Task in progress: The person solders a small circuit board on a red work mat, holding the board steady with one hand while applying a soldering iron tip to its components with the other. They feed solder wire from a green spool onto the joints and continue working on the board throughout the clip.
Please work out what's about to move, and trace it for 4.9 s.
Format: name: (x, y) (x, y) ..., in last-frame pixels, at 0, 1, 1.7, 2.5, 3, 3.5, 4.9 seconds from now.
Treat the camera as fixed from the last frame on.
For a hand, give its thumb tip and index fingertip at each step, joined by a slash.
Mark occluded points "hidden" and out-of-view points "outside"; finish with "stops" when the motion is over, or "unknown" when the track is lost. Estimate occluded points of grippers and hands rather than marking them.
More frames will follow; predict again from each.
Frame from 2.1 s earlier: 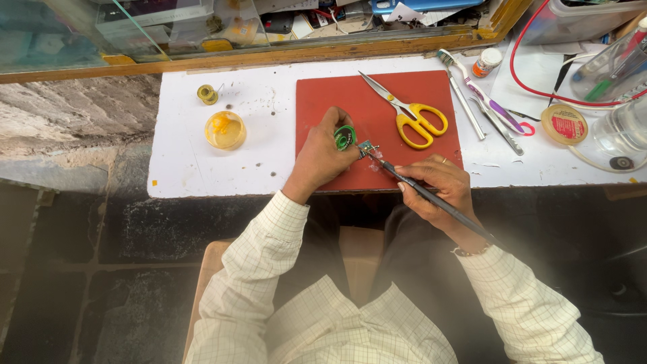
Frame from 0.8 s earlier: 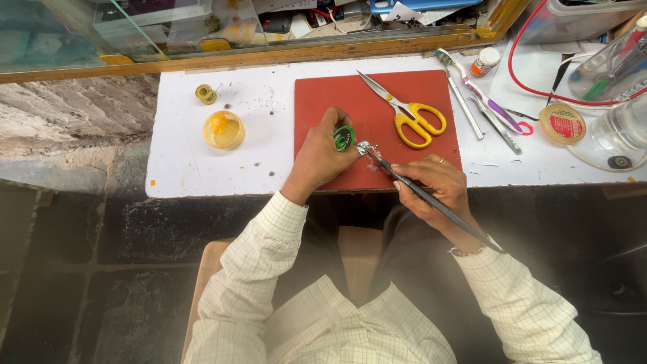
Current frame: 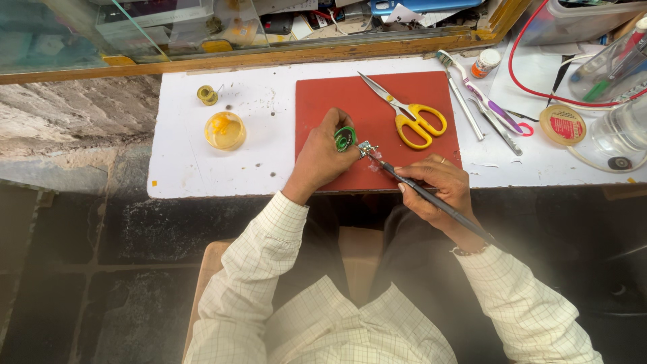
left hand: (359, 147)/(348, 125) (360, 147)/(349, 127) (360, 143)/(352, 123) (360, 145)/(352, 123) (362, 146)/(351, 123) (359, 146)/(349, 124) (337, 134)/(329, 119)

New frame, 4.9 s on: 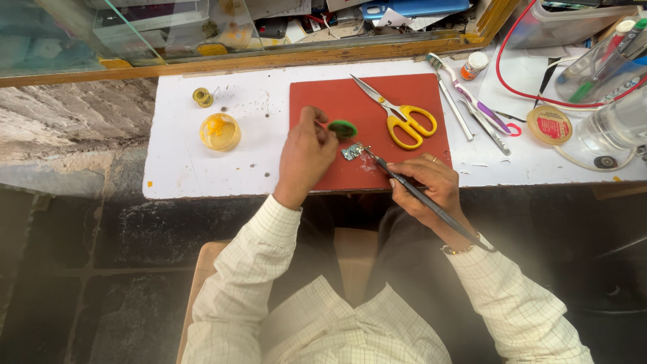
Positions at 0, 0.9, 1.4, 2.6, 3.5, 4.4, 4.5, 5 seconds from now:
left hand: (333, 135)/(324, 121) (350, 159)/(341, 136) (350, 158)/(341, 137) (349, 160)/(340, 141) stops

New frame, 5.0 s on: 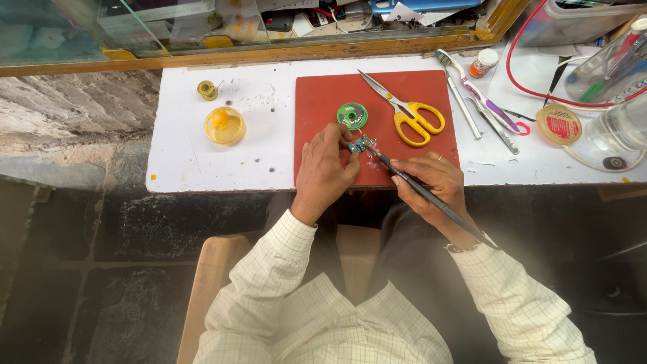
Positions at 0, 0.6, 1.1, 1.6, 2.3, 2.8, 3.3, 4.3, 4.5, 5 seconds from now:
black soldering iron: (425, 193) (429, 191) (430, 192) (435, 183) (437, 186) (435, 192) (428, 198) (415, 198) stops
left hand: (354, 158)/(347, 138) (355, 158)/(347, 139) (356, 157)/(347, 138) (357, 125)/(328, 95) (355, 124)/(354, 101) (364, 136)/(352, 111) stops
right hand: (395, 178)/(395, 160) (403, 178)/(404, 161) (405, 179)/(405, 162) (411, 168)/(412, 154) (412, 171)/(412, 156) (409, 178)/(409, 162) (400, 184)/(400, 167) (391, 184)/(393, 168) stops

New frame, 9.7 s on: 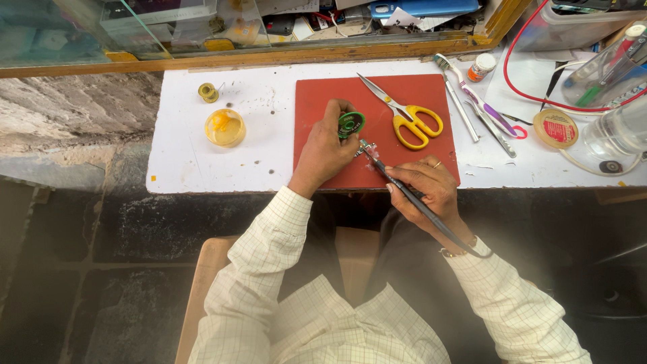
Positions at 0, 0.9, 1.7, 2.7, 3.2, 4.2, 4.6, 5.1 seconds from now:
black soldering iron: (411, 197) (421, 197) (427, 196) (422, 196) stops

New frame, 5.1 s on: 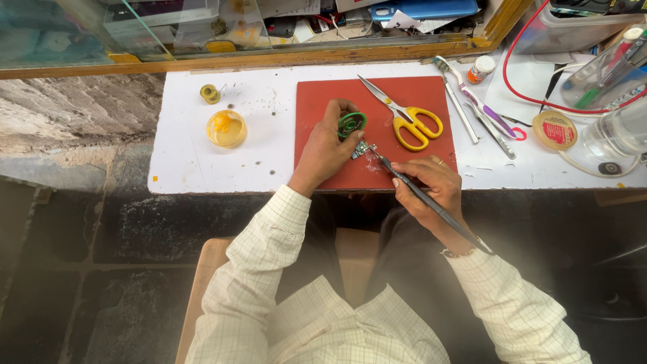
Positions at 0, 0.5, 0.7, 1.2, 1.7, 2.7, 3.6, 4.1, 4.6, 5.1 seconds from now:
green wire spool: (352, 124) (351, 123) (350, 122) (350, 122) (350, 122) (345, 120) (336, 117) (340, 119) (357, 130) (359, 129)
black soldering iron: (423, 197) (422, 195) (421, 193) (420, 193) (420, 192) (410, 185) (417, 179) (415, 182) (427, 192) (428, 191)
left hand: (362, 132)/(352, 110) (361, 131)/(351, 109) (360, 130)/(350, 107) (360, 129)/(351, 107) (360, 130)/(352, 109) (354, 126)/(348, 106) (345, 123)/(338, 102) (349, 127)/(342, 103) (361, 151)/(360, 114) (362, 155)/(370, 111)
right hand: (396, 181)/(395, 163) (395, 178)/(394, 161) (395, 178)/(394, 160) (395, 177)/(394, 160) (395, 177)/(394, 160) (387, 171)/(386, 154) (393, 163)/(395, 149) (391, 168)/(392, 153) (403, 176)/(404, 160) (405, 176)/(407, 161)

